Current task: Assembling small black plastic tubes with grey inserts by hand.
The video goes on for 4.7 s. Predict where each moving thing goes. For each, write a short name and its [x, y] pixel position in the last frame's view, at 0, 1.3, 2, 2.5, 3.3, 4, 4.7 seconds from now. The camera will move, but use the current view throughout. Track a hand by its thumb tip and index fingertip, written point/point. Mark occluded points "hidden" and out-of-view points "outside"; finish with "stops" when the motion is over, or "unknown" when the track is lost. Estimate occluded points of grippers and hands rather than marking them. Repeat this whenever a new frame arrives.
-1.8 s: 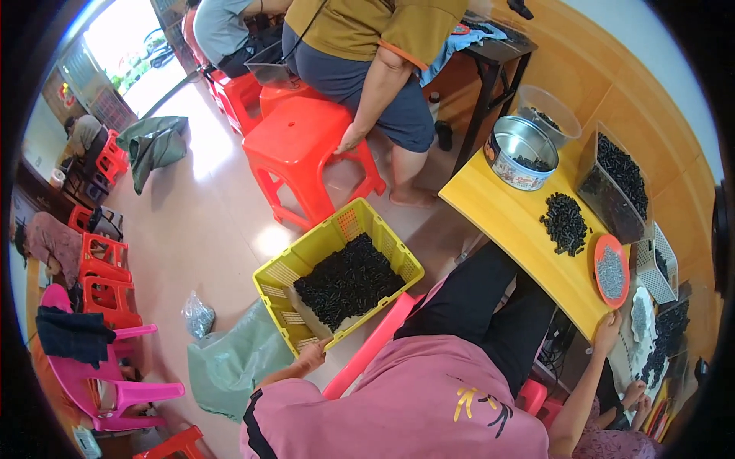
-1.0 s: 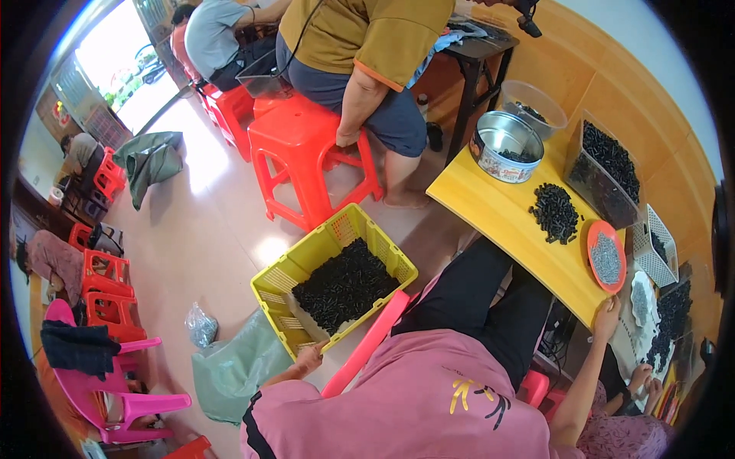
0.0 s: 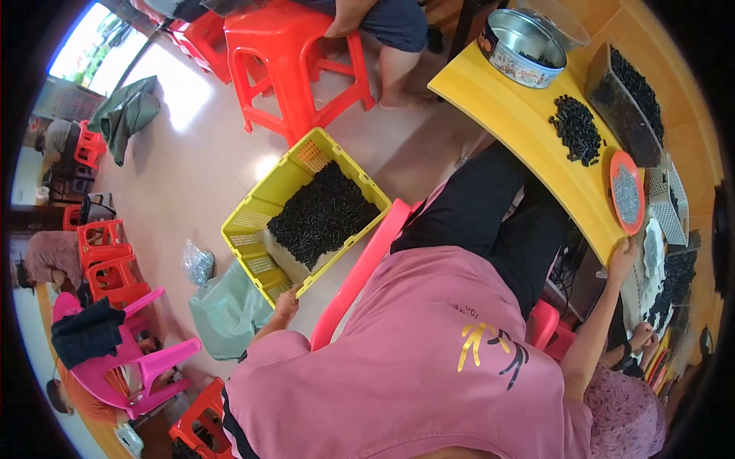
yellow plastic crate of black parts: [307, 220] [308, 225] [305, 203] [311, 199] [322, 173] [360, 151] [405, 133]
left hand: [295, 300]/[301, 283] [263, 290]/[259, 285] [241, 253]/[236, 247] [286, 226]/[276, 213] [386, 155]/[375, 149] [429, 155]/[424, 143] [387, 154]/[386, 154]
right hand: [626, 238]/[632, 236] [626, 240]/[632, 237] [628, 240]/[633, 238] [633, 247]/[638, 244] [628, 255]/[633, 256] [625, 255]/[630, 255] [623, 253]/[628, 252]

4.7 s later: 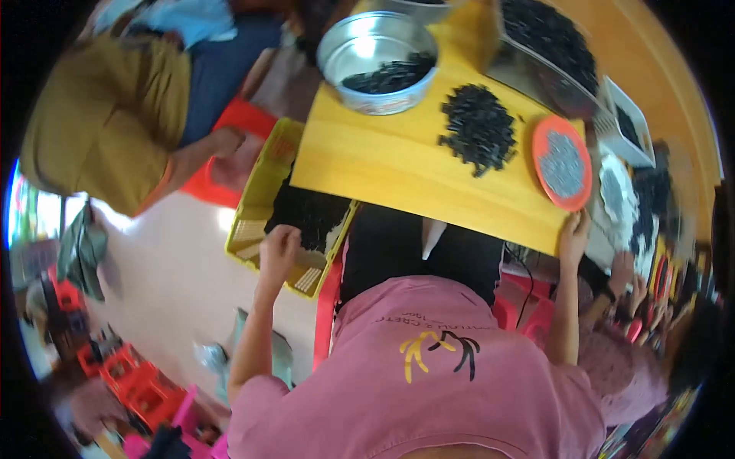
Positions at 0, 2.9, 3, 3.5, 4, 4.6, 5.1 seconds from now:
right hand: [578, 215]/[585, 208] [633, 286]/[643, 274] [633, 279]/[644, 267] [638, 250]/[640, 247] [632, 203]/[646, 185] [502, 197]/[502, 188] [502, 198]/[496, 189]

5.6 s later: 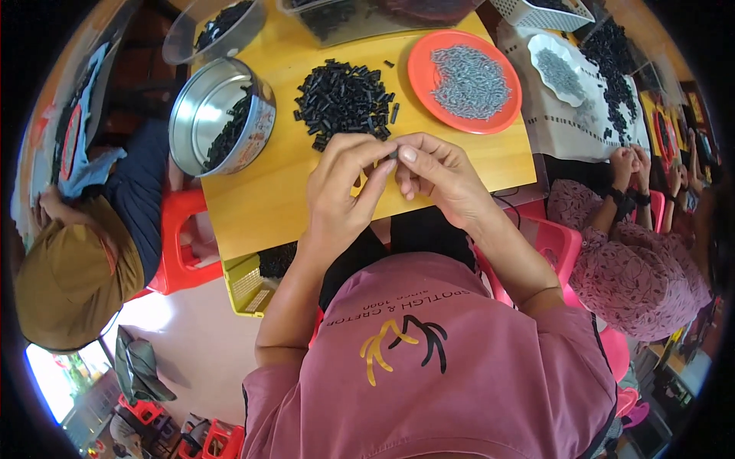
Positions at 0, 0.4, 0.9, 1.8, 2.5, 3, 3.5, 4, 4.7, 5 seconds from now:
small black plastic tube: [393, 154] [407, 173] [414, 164] [399, 161] [407, 131] [421, 112] [394, 189] [363, 203] [369, 198] [383, 188]
small grey spring insert: hidden hidden hidden hidden [439, 62] [427, 108] hidden hidden hidden hidden
left hand: [386, 165]/[386, 146] [399, 178]/[399, 165] [412, 175]/[410, 162] [399, 169]/[397, 159] [406, 140]/[403, 130] [419, 124]/[416, 111] [396, 195]/[395, 187] [362, 213]/[362, 202] [368, 209]/[367, 197] [381, 195]/[380, 184]
right hand: [409, 151]/[391, 155] [414, 162]/[402, 174] [424, 163]/[425, 163] [433, 87]/[438, 82] [449, 66]/[447, 69] [440, 108]/[431, 102] [414, 196]/[405, 181] [370, 166]/[368, 152] [385, 151]/[386, 142] [404, 142]/[403, 134]

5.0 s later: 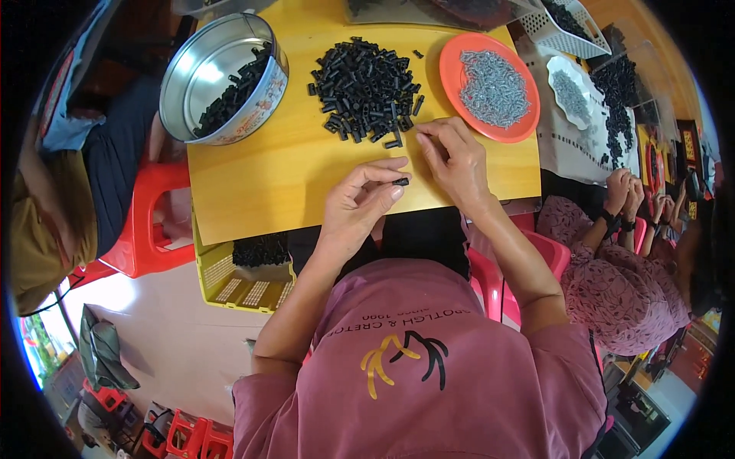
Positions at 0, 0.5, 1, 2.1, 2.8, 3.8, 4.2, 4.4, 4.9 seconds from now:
small black plastic tube: [400, 181] [429, 189] [411, 194] [406, 178] [394, 141] [444, 207] [446, 198] [441, 190] [444, 180]
short black plastic end piece: [418, 54] [418, 54] [418, 54] [418, 54] [411, 51] [452, 206] [453, 194] [455, 183] [458, 178]
left hand: [397, 189]/[397, 177] [425, 194]/[427, 186] [407, 198]/[408, 191] [400, 186]/[403, 174] [393, 154]/[391, 139] [438, 214]/[440, 201] [439, 206]/[441, 190] [434, 204]/[433, 185] [438, 194]/[439, 172]
right hand: [425, 138]/[426, 129] [446, 130]/[447, 121] [425, 118]/[425, 101] [423, 130]/[427, 120] [421, 55]/[417, 47] [467, 213]/[467, 206] [468, 208]/[462, 201] [480, 185]/[462, 181] [473, 172]/[439, 172]

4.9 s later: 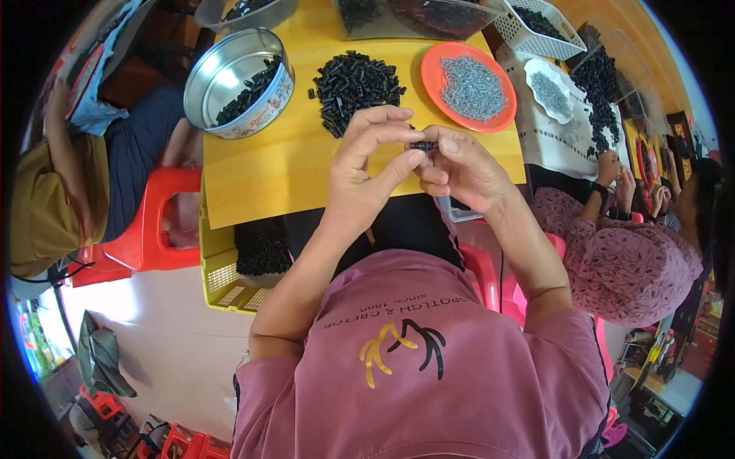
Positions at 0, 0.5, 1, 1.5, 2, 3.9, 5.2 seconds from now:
small black plastic tube: [420, 146] [417, 160] [213, 262] hidden hidden hidden hidden
small black plastic tube: hidden hidden hidden hidden [361, 135] [384, 133] [396, 153]
left hand: [417, 159]/[414, 138] [405, 170]/[406, 153] [220, 266]/[213, 258] [272, 244]/[272, 229] [311, 217]/[317, 201] [377, 142]/[378, 128] [393, 159]/[394, 150]
right hand: [444, 135]/[417, 142] [416, 150]/[402, 159] [397, 134]/[397, 126] [366, 143]/[374, 136] [362, 142]/[373, 132] [391, 139]/[387, 130] [450, 87]/[453, 85]

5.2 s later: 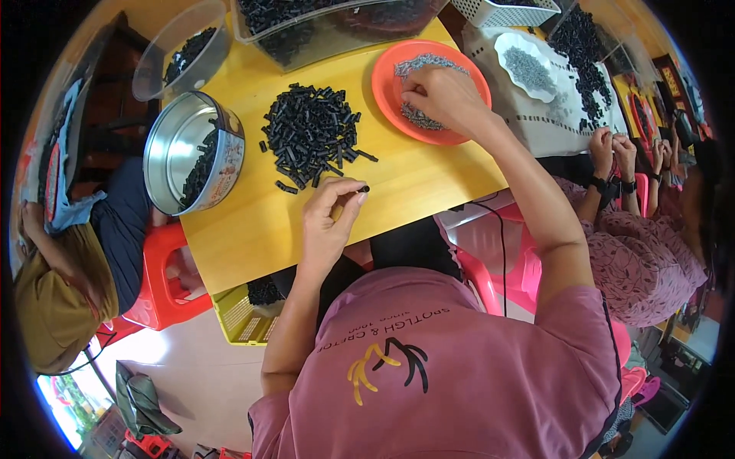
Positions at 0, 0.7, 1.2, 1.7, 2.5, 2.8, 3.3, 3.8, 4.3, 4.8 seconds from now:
small black plastic tube: [363, 189] [364, 186] [372, 161] [373, 162] [328, 218] [336, 211] [349, 221] [341, 211] [339, 203] [317, 215]
small grey spring insert: hidden hidden [396, 100] [374, 156] hidden hidden hidden hidden hidden hidden
short black plastic end piece: hidden hidden hidden hidden hidden hidden hidden [331, 173] [359, 159] [375, 152]
left hand: [362, 196]/[360, 187] [361, 195]/[360, 185] [370, 170]/[369, 158] [372, 172]/[368, 160] [328, 228]/[326, 217] [333, 221]/[330, 211] [348, 228]/[347, 219] [342, 222]/[339, 211] [339, 214]/[336, 201] [317, 224]/[313, 213]
right hand: [412, 94]/[415, 91] [403, 89]/[408, 85] [408, 96]/[392, 95] [386, 153]/[376, 150] [349, 179]/[353, 170] [346, 183]/[349, 175] [337, 187]/[338, 177] [342, 184]/[340, 173] [368, 166]/[357, 153] [382, 157]/[382, 147]

